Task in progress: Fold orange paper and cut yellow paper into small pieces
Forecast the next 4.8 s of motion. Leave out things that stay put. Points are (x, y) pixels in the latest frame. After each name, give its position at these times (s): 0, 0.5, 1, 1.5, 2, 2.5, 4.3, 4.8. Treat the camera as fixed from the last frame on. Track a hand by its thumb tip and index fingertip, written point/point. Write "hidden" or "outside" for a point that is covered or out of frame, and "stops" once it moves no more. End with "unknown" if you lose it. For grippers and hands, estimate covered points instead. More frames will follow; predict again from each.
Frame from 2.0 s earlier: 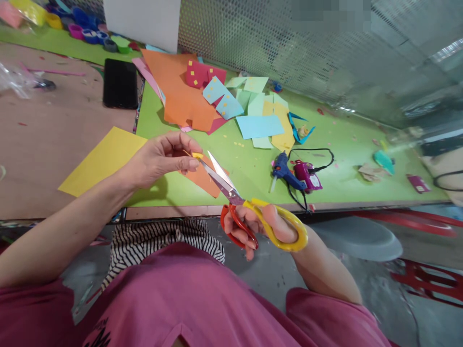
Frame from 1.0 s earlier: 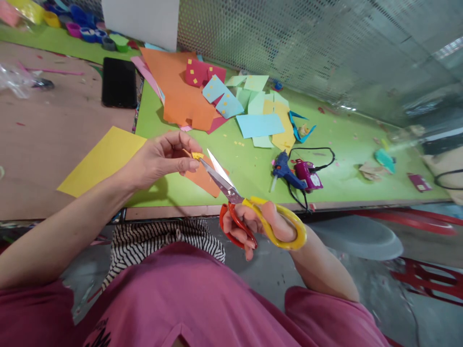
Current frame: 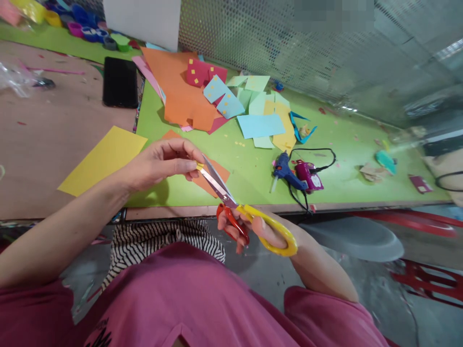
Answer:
red and yellow scissors: (233, 205) (230, 205) (233, 206) (232, 207) (235, 207) (231, 201) (262, 197) (249, 200)
small yellow paper piece: (199, 166) (194, 164) (198, 165) (196, 169) (197, 166) (200, 162) hidden (216, 152)
left hand: (205, 166)/(200, 162) (208, 173)/(197, 165) (208, 174)/(203, 163) (208, 181)/(206, 167) (208, 180)/(198, 169) (207, 170)/(200, 163) (225, 147)/(225, 147) (213, 153)/(220, 142)
right hand: (261, 220)/(220, 230) (260, 222)/(219, 228) (263, 221)/(220, 231) (265, 222)/(222, 237) (266, 219)/(224, 237) (254, 224)/(220, 222) (276, 206)/(249, 214) (260, 212)/(240, 217)

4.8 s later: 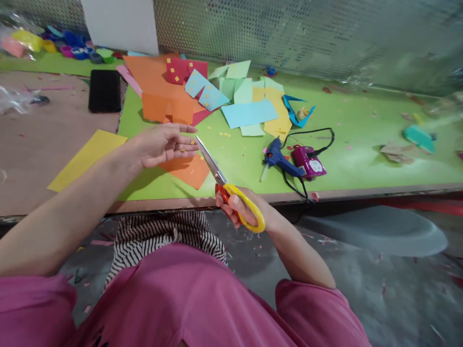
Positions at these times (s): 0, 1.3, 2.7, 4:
red and yellow scissors: (224, 185) (206, 161) (217, 190) (211, 196)
small yellow paper piece: (192, 142) hidden (173, 154) (173, 159)
left hand: (189, 143)/(195, 132) (201, 171)/(196, 131) (174, 155)/(170, 152) (173, 155)/(172, 154)
right hand: (228, 194)/(220, 205) (195, 173)/(200, 160) (220, 207)/(216, 211) (219, 211)/(213, 222)

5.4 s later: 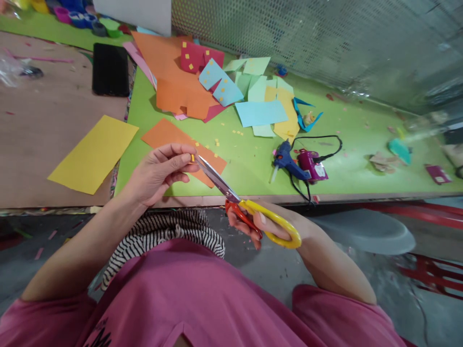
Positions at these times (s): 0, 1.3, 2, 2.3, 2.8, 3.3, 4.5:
red and yellow scissors: (237, 200) (237, 200) (237, 201) (236, 206) (238, 211) (234, 212) (252, 157)
small yellow paper piece: (192, 157) (195, 159) (195, 160) (195, 164) (195, 172) (192, 174) hidden
left hand: (195, 156)/(190, 152) (197, 159)/(192, 155) (197, 157)/(192, 157) (200, 166)/(191, 164) (195, 170)/(194, 155) (198, 180)/(193, 173) (211, 133)/(210, 135)
right hand: (257, 219)/(233, 225) (257, 219)/(233, 227) (255, 218)/(234, 227) (256, 227)/(234, 233) (263, 235)/(237, 239) (261, 236)/(232, 238) (246, 170)/(254, 162)

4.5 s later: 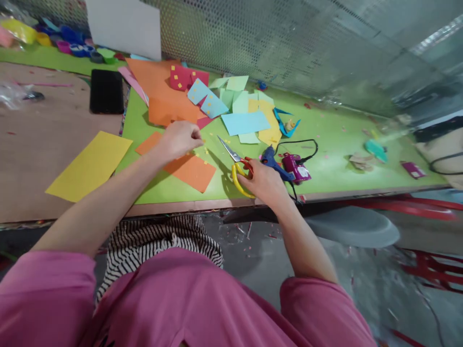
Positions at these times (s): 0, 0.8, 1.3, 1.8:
red and yellow scissors: (239, 162) (229, 157) (236, 159) (236, 159)
yellow rectangular paper sheet: (90, 166) (95, 165) (92, 154) (97, 156)
left hand: (200, 142)/(199, 144) (94, 150)/(74, 141) (97, 143)/(84, 142) (159, 103)/(158, 94)
right hand: (235, 174)/(242, 167) (228, 162)/(235, 155) (183, 176)/(188, 166) (217, 168)/(217, 161)

